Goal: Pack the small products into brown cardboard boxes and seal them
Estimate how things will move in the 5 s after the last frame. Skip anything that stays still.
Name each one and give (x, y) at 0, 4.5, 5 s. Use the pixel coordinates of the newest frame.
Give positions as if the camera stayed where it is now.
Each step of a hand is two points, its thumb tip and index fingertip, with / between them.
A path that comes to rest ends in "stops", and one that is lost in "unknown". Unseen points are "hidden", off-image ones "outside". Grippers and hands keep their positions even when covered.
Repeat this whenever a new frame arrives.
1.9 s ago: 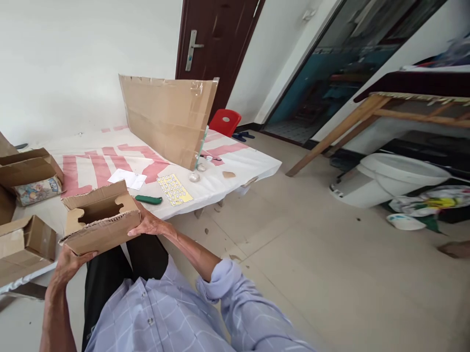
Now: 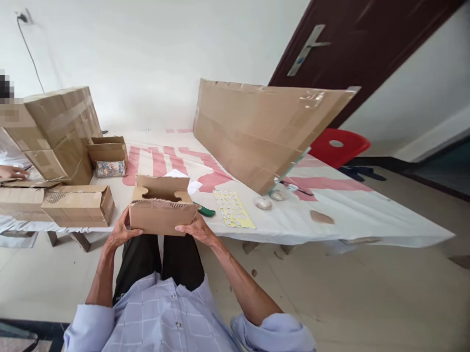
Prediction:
open brown cardboard box: (162, 206) (115, 141) (115, 141)
left hand: (143, 231)/(136, 207) (155, 236)/(159, 222) (165, 242)/(167, 233)
right hand: (174, 228)/(173, 208) (232, 183)/(236, 182) (231, 185)/(235, 185)

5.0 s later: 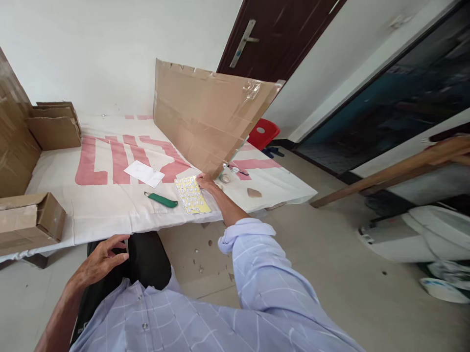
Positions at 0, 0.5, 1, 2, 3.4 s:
yellow sticker sheet: (192, 195) (197, 194) (191, 199) (143, 221) outside
left hand: (130, 253)/(132, 239) (156, 244)/(159, 232) (170, 213)/(168, 217) (123, 218)/(125, 231) outside
right hand: (190, 176)/(193, 176) (200, 181)/(203, 180) (192, 184)/(198, 182) (142, 197)/(148, 195) (119, 217)/(126, 213)

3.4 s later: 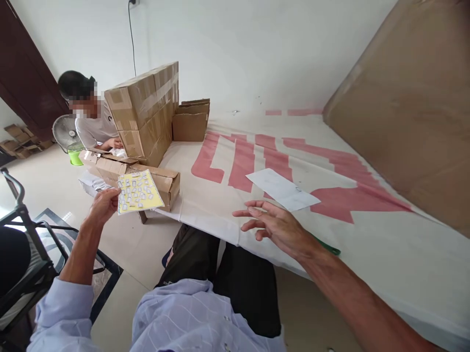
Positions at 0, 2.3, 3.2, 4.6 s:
white paper sheet: (282, 189) (282, 189) (282, 189) (288, 173)
right hand: (241, 207)/(246, 207) (254, 229)/(262, 224) (252, 216)/(263, 213) (303, 200)/(295, 190)

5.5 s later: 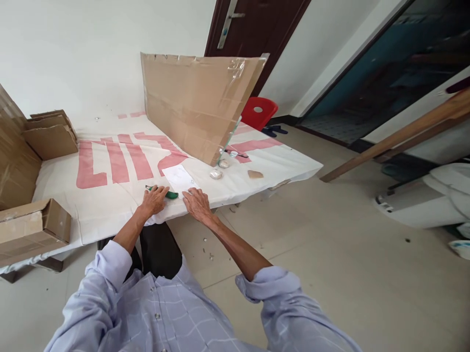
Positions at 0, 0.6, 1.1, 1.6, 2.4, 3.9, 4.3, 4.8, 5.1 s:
white paper sheet: (180, 179) (179, 185) (173, 193) stops
green utility knife: (166, 193) (158, 201) (137, 208) (137, 208) (137, 208) (137, 208) (137, 208) (137, 208) (140, 198)
taped cardboard box with torn patch: (33, 231) (33, 231) (33, 231) (35, 245) (100, 230) (80, 242) (75, 241) (97, 232) (92, 236)
left hand: (163, 202)/(169, 192) (153, 205)/(163, 195) (77, 253)/(78, 244) (18, 275)/(0, 269) (86, 259)/(77, 225) (38, 272)/(45, 242) (46, 266)/(46, 231) (74, 256)/(73, 232) (81, 257)/(77, 234)
right hand: (184, 199)/(181, 194) (182, 201)/(180, 197) (104, 230)/(105, 202) (68, 250)/(76, 200) (127, 228)/(123, 190) (115, 225)/(110, 206) (119, 218)/(111, 206) (130, 207)/(125, 200) (139, 200)/(136, 196)

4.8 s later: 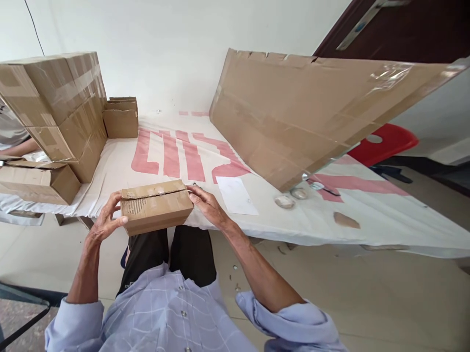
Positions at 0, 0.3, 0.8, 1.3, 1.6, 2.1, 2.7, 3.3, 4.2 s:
green utility knife: (197, 189) (201, 190) (204, 188) (172, 196) (159, 198) (179, 193) (213, 181) (212, 187) (209, 199)
taped cardboard box with torn patch: (156, 206) (154, 208) (154, 210) (154, 212) (154, 211) (160, 211) (164, 204) (160, 203) (156, 196)
left hand: (131, 219)/(130, 198) (136, 222)/(133, 201) (136, 228)/(134, 203) (136, 228)/(136, 201) (139, 229)/(138, 201) (146, 227)/(145, 204) (146, 223)/(142, 190) (144, 216)/(141, 189) unknown
right hand: (187, 195)/(180, 187) (194, 192)/(190, 187) (211, 193)/(206, 192) (174, 196)/(170, 197) (163, 198)/(165, 197) (183, 194)/(190, 193) (215, 185)/(213, 184) (174, 198)/(166, 196) (174, 197)/(172, 201)

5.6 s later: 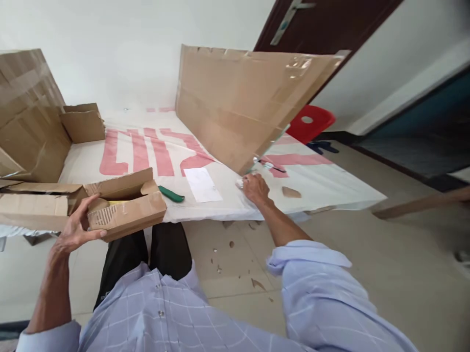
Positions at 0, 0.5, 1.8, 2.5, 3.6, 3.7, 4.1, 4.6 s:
taped cardboard box with torn patch: (125, 207) (109, 219) hidden (114, 208) (102, 169) stops
yellow snack box: (117, 202) (117, 202) (130, 222) (151, 166) (148, 209) (148, 211) (139, 176) (142, 200)
left hand: (108, 227)/(101, 195) (107, 237)/(101, 197) unknown
right hand: (245, 179)/(241, 180) (235, 185)/(241, 182) (142, 234)/(139, 228) (160, 169)/(162, 155) (147, 190)/(152, 180) (149, 182)/(152, 176) (153, 182)/(152, 169) (153, 196)/(151, 191)

